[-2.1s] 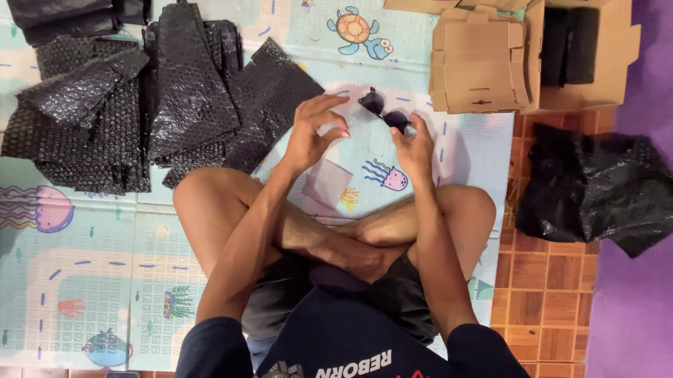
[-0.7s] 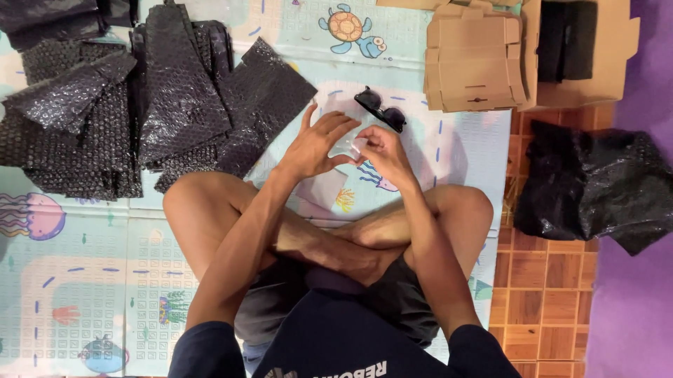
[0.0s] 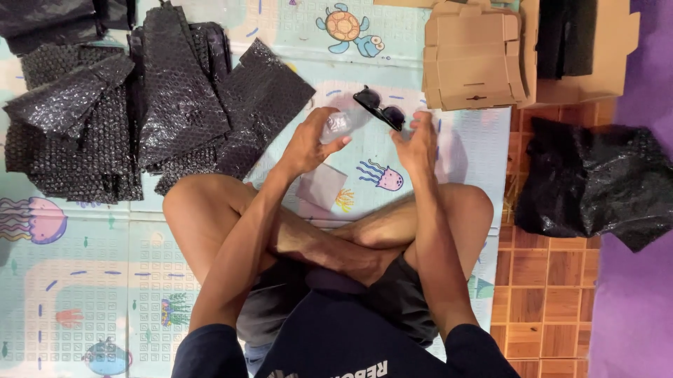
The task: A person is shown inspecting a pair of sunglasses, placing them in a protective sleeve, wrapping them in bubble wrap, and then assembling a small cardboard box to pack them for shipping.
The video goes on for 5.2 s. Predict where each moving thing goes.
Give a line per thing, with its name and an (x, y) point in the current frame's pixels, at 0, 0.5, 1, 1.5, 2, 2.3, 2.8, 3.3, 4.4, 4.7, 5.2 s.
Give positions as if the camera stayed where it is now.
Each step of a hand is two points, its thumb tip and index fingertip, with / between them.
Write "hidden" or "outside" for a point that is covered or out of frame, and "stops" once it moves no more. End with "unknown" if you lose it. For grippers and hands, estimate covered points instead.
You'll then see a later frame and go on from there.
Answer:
black sunglasses: (379, 109) (384, 104) (374, 111) (355, 130) (354, 136) (354, 141) (357, 144) (360, 144) (352, 143) (363, 129) (342, 145)
clear plastic sleeve: (335, 125) (338, 127) (314, 117) (298, 121) (296, 126) (296, 129) (302, 129) (305, 131) (329, 137) (346, 111) (331, 127)
left hand: (351, 139)/(340, 112) (346, 154)/(337, 120) (325, 132)/(316, 102) (327, 137)/(323, 111) (322, 140)/(326, 115) (326, 142)/(333, 115) (323, 146)/(333, 111) (327, 145)/(332, 123) (342, 150)/(347, 129) (350, 141)/(347, 113) (351, 124)/(354, 132)
right hand: (392, 134)/(415, 117) (403, 115)/(408, 108) (399, 124)/(396, 126) (379, 138)/(378, 142) (379, 146)/(378, 151) (370, 137)/(370, 145) (354, 152)/(357, 145) (361, 154)/(361, 142) (354, 154)/(352, 144) (363, 128)/(357, 129) (346, 139)/(351, 120)

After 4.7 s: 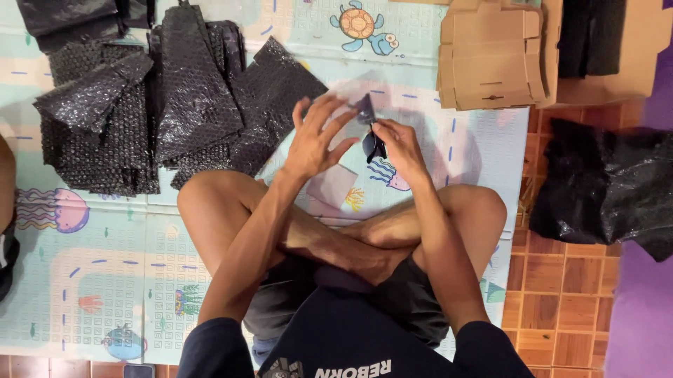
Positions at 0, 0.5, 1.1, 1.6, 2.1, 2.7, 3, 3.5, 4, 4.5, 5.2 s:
black sunglasses: (371, 127) (346, 141) (332, 127) (337, 105) (347, 112) (371, 166) (377, 167) (369, 156) (374, 163) (372, 125) (359, 109)
clear plastic sleeve: (355, 109) (342, 126) (324, 109) (335, 106) (346, 116) (368, 162) (373, 160) (368, 153) (376, 158) (374, 124) (358, 106)
small folding cardboard box: (491, 57) (491, 57) (491, 57) (491, 57) (491, 57) (491, 57) (491, 57) (491, 57) (491, 57) (491, 57) (517, 61)
left hand: (359, 139)/(356, 111) (360, 122)/(363, 130) (341, 114)/(355, 114) (363, 136)/(358, 150) (355, 146)/(337, 154) (342, 140)/(351, 111) (353, 140)/(353, 136) (356, 146)/(353, 148) (357, 151)/(359, 146) (347, 128)/(344, 126) (350, 127)/(350, 120)
right hand: (373, 126)/(366, 127) (355, 137)/(361, 118) (346, 152)/(352, 144) (362, 137)/(361, 125) (369, 140)/(370, 119) (366, 133)/(363, 135) (363, 143)/(365, 132) (364, 138)/(365, 135) (366, 141)/(365, 142) (423, 113)/(441, 95) (505, 102)/(518, 102)

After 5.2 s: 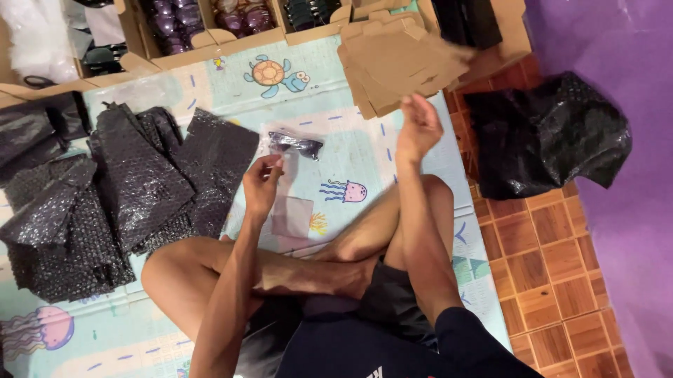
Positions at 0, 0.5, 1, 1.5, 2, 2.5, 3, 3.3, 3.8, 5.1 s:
small folding cardboard box: (405, 61) (287, 111) (322, 165) (305, 146) (306, 171) (306, 182) (305, 188) (314, 196) (322, 196) (246, 116)
left hand: (282, 162)/(280, 156) (206, 160)/(251, 139) (277, 160)/(276, 155) (266, 157)/(252, 136) (263, 153)/(253, 153) (257, 149)/(264, 148) (254, 148)/(265, 152) (287, 173)/(281, 155) (290, 178)/(295, 172) (266, 156)/(240, 146)
right hand: (403, 99)/(413, 95) (333, 145)/(328, 124) (353, 125)/(359, 118) (339, 134)/(343, 110) (328, 140)/(328, 135) (324, 134)/(317, 138) (311, 157)/(312, 146) (315, 167)/(312, 149) (317, 161)/(313, 157) (305, 155)/(297, 151)

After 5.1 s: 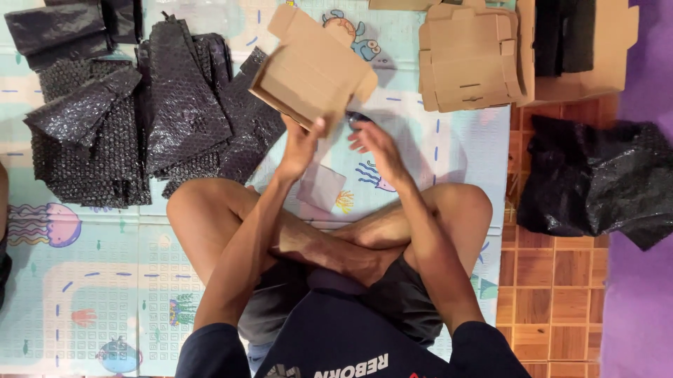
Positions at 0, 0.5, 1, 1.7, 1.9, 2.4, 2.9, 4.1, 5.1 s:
black sunglasses: (354, 118) (354, 118) (354, 118) (354, 118) (354, 118) (350, 112) (373, 108) (345, 137) (345, 139)
clear plastic sleeve: (354, 118) (354, 118) (354, 118) (354, 118) (354, 118) (345, 110) (364, 105) (345, 137) (345, 139)
small folding cardboard box: (311, 71) (354, 87) (347, 104) (334, 108) (287, 88) (258, 85) (334, 111) (344, 121) (345, 119)
left hand: (322, 119)/(297, 101) (315, 109)/(297, 93) (318, 112)/(316, 114) (287, 104)/(302, 112) (232, 98)/(260, 106) (212, 100)/(232, 97) (290, 107)/(311, 123) (317, 132)/(306, 122) (324, 165)/(314, 116)
right hand: (364, 130)/(354, 123) (380, 122)/(399, 94) (387, 113)/(381, 109) (406, 107)/(381, 103) (382, 120)/(394, 106) (365, 128)/(378, 114) (401, 113)/(415, 94) (362, 141)/(368, 126) (372, 166)/(379, 123)

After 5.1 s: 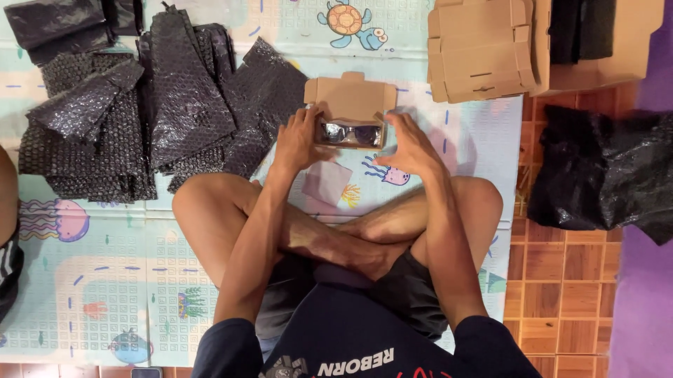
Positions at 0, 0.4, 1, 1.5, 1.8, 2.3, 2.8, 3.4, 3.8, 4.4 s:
black sunglasses: (350, 133) (352, 130) (358, 105) (355, 101) (361, 105) (353, 112) hidden hidden hidden hidden
clear plastic sleeve: (350, 133) (352, 130) (356, 104) (355, 101) (361, 105) hidden hidden hidden hidden hidden
small folding cardboard box: (350, 113) (350, 113) (358, 90) (357, 89) (361, 93) (355, 114) (351, 122) (354, 127) stops
left hand: (329, 160)/(318, 111) (323, 150)/(319, 117) (335, 121)/(318, 85) (334, 119)/(314, 86) (335, 120)/(320, 98) (328, 118)/(322, 94) (335, 134)/(329, 116) (349, 143)/(351, 130) (346, 139)/(349, 140) (347, 145)/(351, 142)
right hand: (378, 162)/(386, 117) (379, 151)/(382, 116) (386, 126)/(400, 90) (382, 124)/(399, 90) (390, 124)/(403, 94) (384, 129)/(388, 106) (363, 134)/(360, 119) (362, 139)/(360, 129) (364, 143)/(358, 133) (363, 146)/(358, 131)

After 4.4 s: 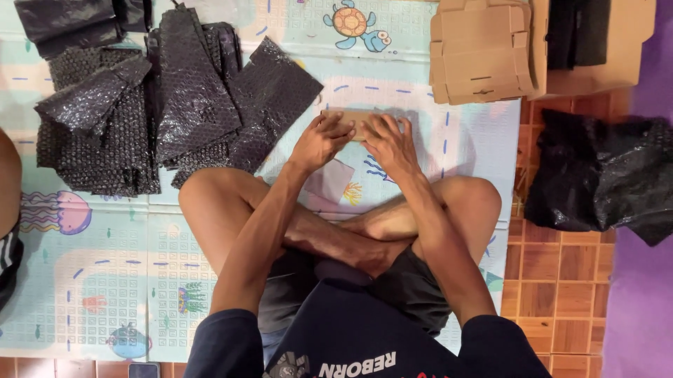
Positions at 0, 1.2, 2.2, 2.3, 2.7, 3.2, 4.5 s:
small folding cardboard box: (360, 125) (356, 127) (353, 121) (354, 121) (360, 121) (357, 112) (350, 103)
left hand: (349, 141)/(353, 138) (347, 142)/(349, 129) (324, 115)/(309, 102) (320, 116)/(310, 112) (335, 125)/(325, 119) (331, 123)/(321, 99) (329, 165)/(334, 152)
right hand: (364, 142)/(360, 127) (368, 140)/(360, 125) (382, 125)/(384, 109) (391, 121)/(398, 115) (381, 126)/(389, 120) (377, 134)/(391, 109) (391, 145)/(391, 145)

